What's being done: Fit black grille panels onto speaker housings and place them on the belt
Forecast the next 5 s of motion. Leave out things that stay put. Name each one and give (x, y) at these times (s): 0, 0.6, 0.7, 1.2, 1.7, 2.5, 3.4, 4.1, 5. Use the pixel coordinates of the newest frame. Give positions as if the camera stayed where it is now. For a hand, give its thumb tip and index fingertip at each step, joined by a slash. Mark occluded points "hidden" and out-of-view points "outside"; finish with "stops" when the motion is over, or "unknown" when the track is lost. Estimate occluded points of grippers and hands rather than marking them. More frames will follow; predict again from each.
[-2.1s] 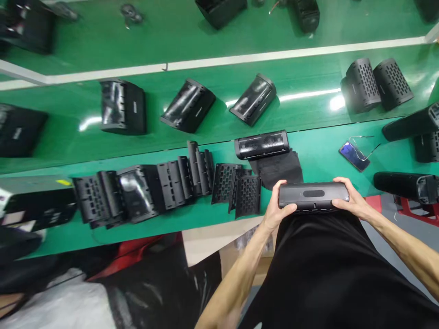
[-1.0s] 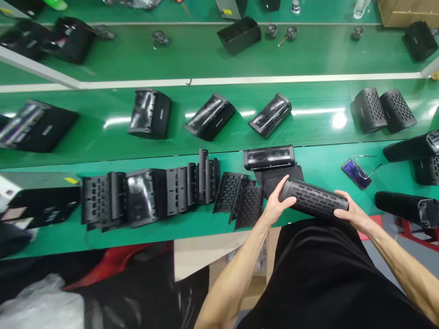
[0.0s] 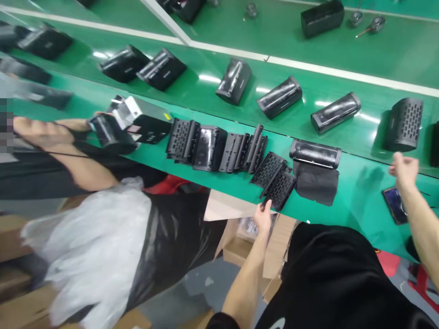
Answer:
black perforated grille panel: (280, 189) (277, 202) (282, 207) (316, 207) (328, 211) (347, 219) (332, 211) (335, 211) (335, 207)
black mesh cloth sheet: (316, 184) (327, 193) (346, 206) (316, 213) (327, 214) (343, 217) (326, 210) (333, 211) (333, 207)
left hand: (270, 197)/(267, 205) (264, 219)/(263, 217) (270, 217)/(267, 214) (300, 199)/(304, 194) (314, 210)/(312, 197) (329, 208)/(324, 199) (320, 200)/(320, 193) (320, 199)/(319, 189) (317, 195)/(318, 186)
right hand: (371, 164)/(366, 174) (347, 198)/(353, 202) (345, 202)/(351, 201) (329, 202)/(335, 200) (347, 209)/(349, 201) (366, 215)/(367, 215) (343, 202)/(348, 205) (360, 213)/(357, 213) (362, 211)/(358, 209)

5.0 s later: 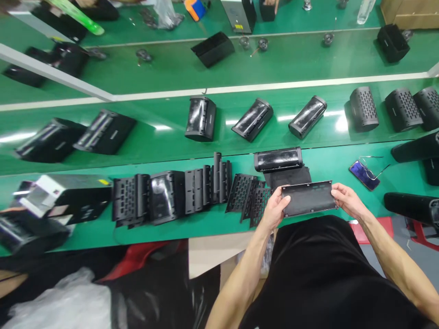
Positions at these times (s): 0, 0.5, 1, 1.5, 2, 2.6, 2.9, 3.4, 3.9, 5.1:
glossy black speaker housing: (307, 117) (307, 117) (311, 113) (326, 144) (298, 178) (303, 182) (302, 178) (308, 170) (318, 172) (318, 192)
black perforated grille panel: (309, 198) (293, 195) (264, 176) (280, 176) (292, 189) (297, 192) (299, 189) (302, 183) (316, 188) hidden
black mesh cloth sheet: (309, 199) (293, 195) (264, 176) (280, 176) hidden hidden hidden hidden hidden hidden
left hand: (288, 195)/(290, 187) (285, 175)/(308, 194) (246, 169)/(280, 166) (257, 176)/(287, 158) (282, 188)/(295, 168) (287, 186)/(299, 167) (288, 182)/(296, 160) (283, 172)/(274, 145) (283, 181)/(295, 165) (296, 199)/(290, 171)
right hand: (331, 191)/(332, 192) (313, 148)/(316, 153) (313, 110)/(315, 115) (339, 155)/(330, 138) (307, 196)/(314, 151) (310, 200)/(317, 156) (313, 194)/(320, 152) (323, 193)/(339, 164) (331, 211)/(339, 159) (339, 204)/(343, 179)

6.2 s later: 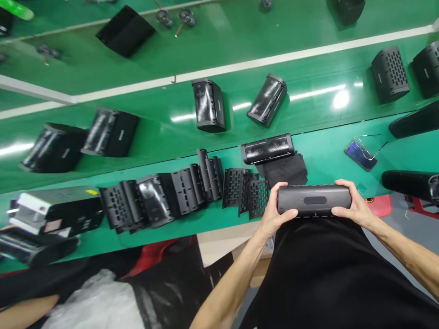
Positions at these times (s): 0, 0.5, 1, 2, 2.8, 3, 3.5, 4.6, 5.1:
glossy black speaker housing: (313, 200) (311, 202) (310, 199) (345, 186) (341, 187) (342, 188) (340, 189) (322, 161) (325, 144)
black perforated grille panel: hidden hidden hidden hidden (335, 193) (336, 196) hidden (312, 165) (324, 140)
left hand: (297, 210)/(286, 184) (299, 212)/(286, 187) (297, 213)/(285, 184) (339, 161)/(335, 165) (331, 165)/(334, 169) (327, 171)/(332, 171) (331, 152)/(336, 150) (320, 153)/(310, 136) (321, 165)/(314, 154)
right hand: (332, 208)/(336, 184) (330, 211)/(334, 184) (330, 212)/(333, 183) (348, 199)/(361, 192) (363, 190)/(361, 186) (359, 193)/(360, 188) (352, 182)/(341, 190) (335, 176)/(328, 165) (323, 157)/(344, 135)

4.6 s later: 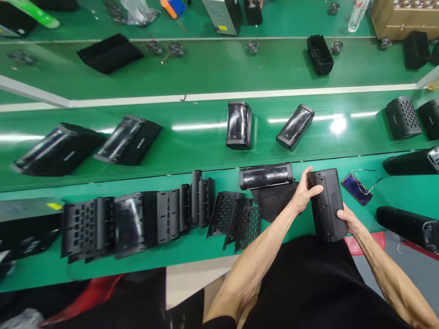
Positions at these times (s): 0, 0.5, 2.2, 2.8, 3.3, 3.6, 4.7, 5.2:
glossy black speaker housing: (327, 205) (329, 181) (365, 126) stops
black perforated grille panel: (317, 208) (329, 177) (370, 123) stops
black perforated grille panel: (248, 227) (248, 227) (250, 232) (256, 236) (278, 232) (280, 235) (289, 226) (289, 212)
black mesh cloth sheet: (274, 200) (274, 200) (274, 200) (308, 207) (287, 217) (288, 221) (296, 217) (297, 209)
left hand: (322, 189)/(311, 167) (320, 198)/(313, 184) (244, 243)/(247, 249) (239, 237)/(245, 230) (265, 213)/(270, 206) (273, 223)/(273, 211) (277, 228)/(281, 208) (277, 224)/(281, 202)
right hand: (335, 212)/(327, 197) (323, 189)/(343, 168) (304, 200)/(311, 199) (308, 207)/(316, 211) (297, 214)/(312, 217) (306, 210)/(320, 212) (312, 209)/(315, 209) (312, 199)/(315, 200)

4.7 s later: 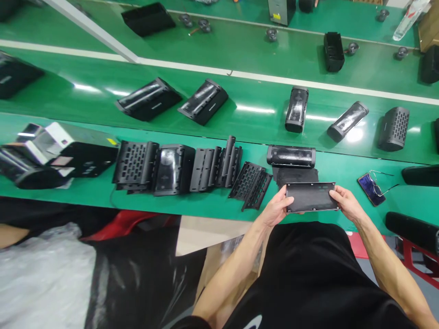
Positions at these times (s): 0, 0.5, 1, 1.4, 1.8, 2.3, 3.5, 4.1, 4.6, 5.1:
glossy black speaker housing: (348, 121) (348, 121) (348, 121) (349, 121) (373, 153) (382, 199) (323, 180) (335, 172) (336, 176) (351, 170)
black perforated grille panel: (311, 196) (313, 190) (311, 191) (295, 175) (295, 171) (294, 184) (319, 184) (329, 180) (338, 150) (362, 179)
black mesh cloth sheet: (311, 197) (313, 189) (311, 189) (295, 173) (295, 169) (291, 186) hidden hidden hidden hidden
left hand: (296, 199)/(299, 186) (297, 195)/(301, 180) (305, 171)/(314, 182) (282, 159)/(309, 168) (277, 166)/(312, 163) (266, 187)/(305, 166) (310, 188)/(317, 167) (305, 168)/(300, 136) (298, 185)/(306, 132) (320, 186)/(320, 166)
right hand: (329, 191)/(329, 194) (331, 182)/(331, 186) (337, 152)/(337, 155) (345, 120)/(346, 126) (391, 157)/(352, 155) (396, 209)/(351, 182) (323, 193)/(338, 154) (340, 198)/(371, 173) (360, 212)/(382, 175) (344, 194)/(341, 162)

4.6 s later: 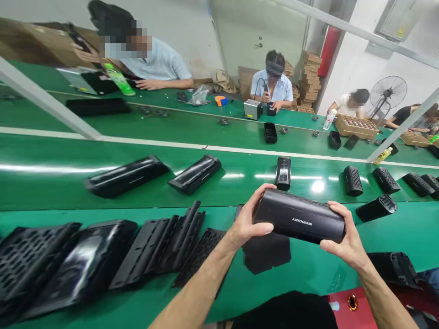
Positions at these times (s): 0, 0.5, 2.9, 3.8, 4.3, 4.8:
glossy black speaker housing: (299, 217) (314, 213) (292, 219) (328, 180) stops
black perforated grille panel: (300, 198) (326, 221) (295, 213) (330, 179) stops
black perforated grille panel: (201, 254) (201, 254) (201, 254) (201, 254) (218, 280) (261, 268)
black mesh cloth sheet: (267, 252) (267, 252) (267, 252) (267, 252) (270, 243) (261, 251)
left hand: (270, 228)/(274, 188) (290, 232)/(290, 216) unknown
right hand: (321, 242)/(330, 209) (309, 232)/(306, 208) (312, 241)/(308, 231) (319, 207)/(325, 210) (299, 248)/(304, 253) (291, 242)/(297, 244)

